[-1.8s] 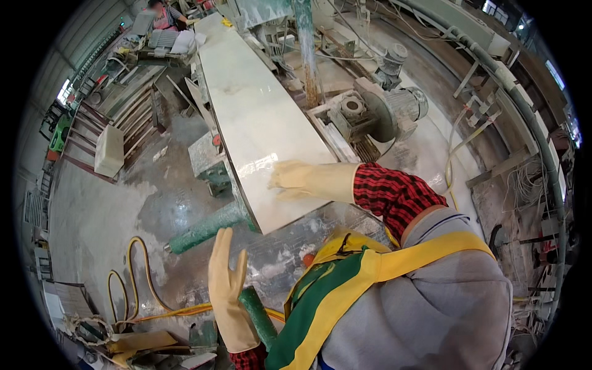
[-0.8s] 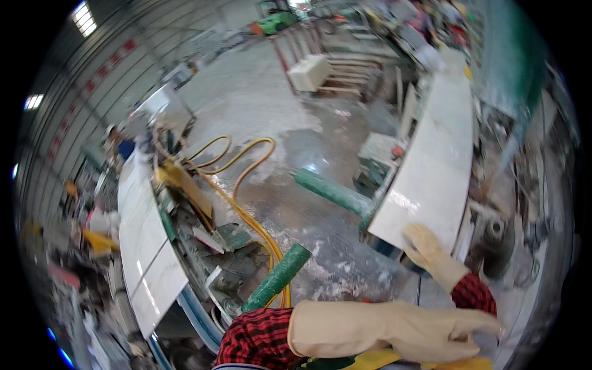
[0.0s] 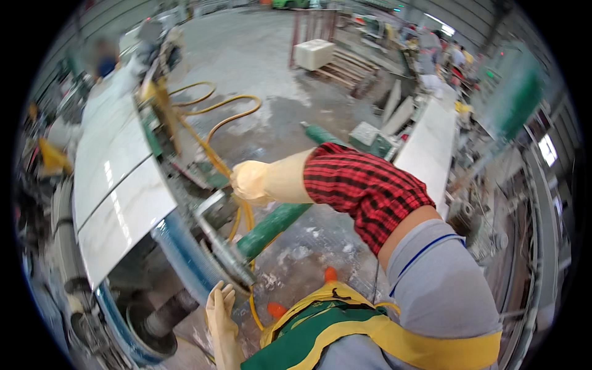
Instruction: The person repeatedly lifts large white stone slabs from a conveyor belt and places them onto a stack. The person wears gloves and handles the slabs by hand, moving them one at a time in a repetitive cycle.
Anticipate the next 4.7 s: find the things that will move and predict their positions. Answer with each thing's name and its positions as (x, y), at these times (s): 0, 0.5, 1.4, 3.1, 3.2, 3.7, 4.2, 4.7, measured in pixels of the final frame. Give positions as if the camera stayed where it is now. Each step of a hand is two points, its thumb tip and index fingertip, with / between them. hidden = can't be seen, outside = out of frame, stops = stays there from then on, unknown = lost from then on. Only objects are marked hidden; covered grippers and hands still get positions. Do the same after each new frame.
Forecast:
left hand: (215, 290)/(221, 283) (168, 330)/(171, 324) (120, 317)/(120, 311) (121, 298)/(110, 290) stops
right hand: (253, 194)/(253, 190) (175, 245)/(171, 235) (186, 246)/(184, 231) (180, 237)/(173, 223) stops

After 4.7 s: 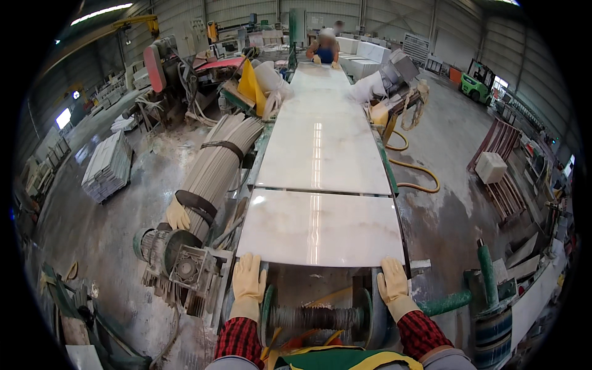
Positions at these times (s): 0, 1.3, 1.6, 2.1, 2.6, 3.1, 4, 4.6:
white marble slab with brown veins: (321, 228) (321, 228) (321, 228) (321, 228) (329, 239) (329, 241) (326, 291) (349, 315)
left hand: (263, 272)/(256, 256) (260, 276)/(254, 261) (259, 277)/(253, 262) (257, 277)/(249, 262) (252, 277)/(242, 261) (250, 276)/(243, 262) (257, 293)/(254, 277) (306, 261)/(304, 257)
right hand: (380, 275)/(384, 262) (381, 279)/(385, 266) (380, 280)/(384, 267) (372, 283)/(377, 271) (313, 258)/(309, 257) (323, 258)/(322, 253) (327, 322)/(323, 316) (324, 340)/(313, 340)

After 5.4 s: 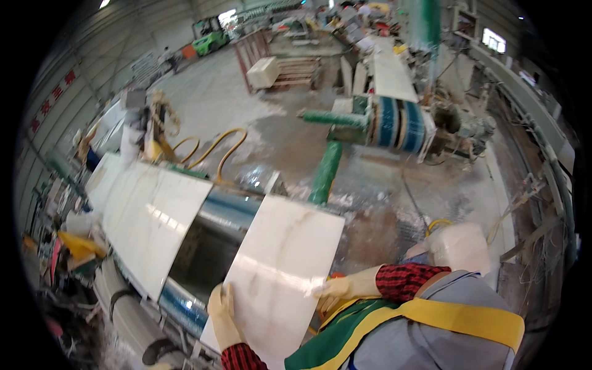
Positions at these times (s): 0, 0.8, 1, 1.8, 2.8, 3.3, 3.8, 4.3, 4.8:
white marble slab with brown veins: (279, 276) (278, 257) (294, 202) (394, 131) (401, 115) (404, 111) (403, 113) (402, 110) (400, 106)
left hand: (229, 286)/(220, 284) (235, 311)/(221, 317) (234, 271)/(224, 282) (357, 151)/(355, 162) (375, 133)/(372, 144) (376, 127)/(373, 138) (372, 131)/(369, 140) (374, 127)/(371, 135) (381, 126)/(372, 122)
right hand: (312, 295)/(313, 303) (320, 289)/(310, 288) (324, 242)/(316, 243) (410, 145)/(408, 144) (428, 153)/(425, 154) (422, 149)/(420, 153) (421, 146)/(419, 151) (420, 145)/(420, 151) (421, 147)/(426, 148)

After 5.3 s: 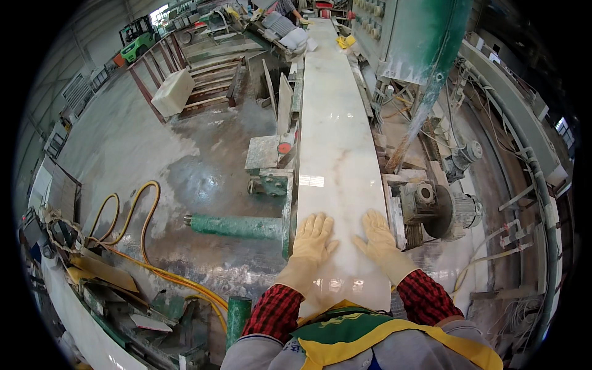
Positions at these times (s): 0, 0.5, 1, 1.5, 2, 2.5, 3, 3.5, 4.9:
white marble slab with brown veins: (341, 213) (339, 208) (338, 204) (338, 201) (338, 198) (339, 197) (332, 191) (332, 197) (343, 215)
left hand: (335, 242)/(329, 218) (337, 241)/(329, 214) (338, 237)/(330, 211) (337, 235)/(329, 208) (338, 230)/(330, 204) unknown
right hand: (355, 239)/(365, 215) (349, 227)/(357, 204) (349, 224)/(358, 200) (349, 221)/(358, 197) (349, 217)/(357, 193) (351, 212)/(358, 189) (348, 224)/(354, 201) (347, 216)/(353, 192) (348, 266)/(339, 248)

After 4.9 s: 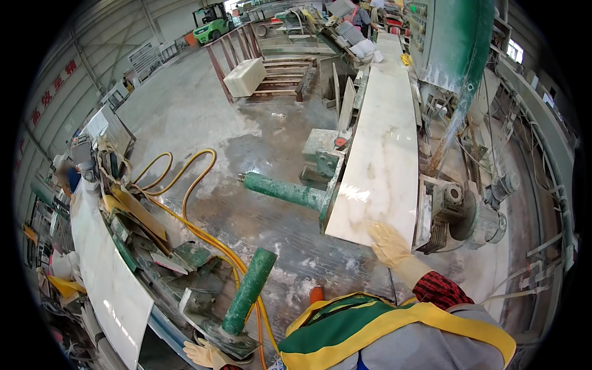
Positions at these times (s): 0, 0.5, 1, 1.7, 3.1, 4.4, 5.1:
left hand: (198, 340)/(183, 343) (198, 343)/(185, 346) (207, 337)/(188, 343) (221, 338)/(199, 335) (232, 365)/(213, 354) outside outside
right hand: (374, 246)/(370, 227) (424, 257)/(425, 242) (352, 273)/(347, 260) (332, 311)/(331, 307) (294, 334)/(299, 331) (186, 338)/(181, 330) (190, 343)/(181, 332)

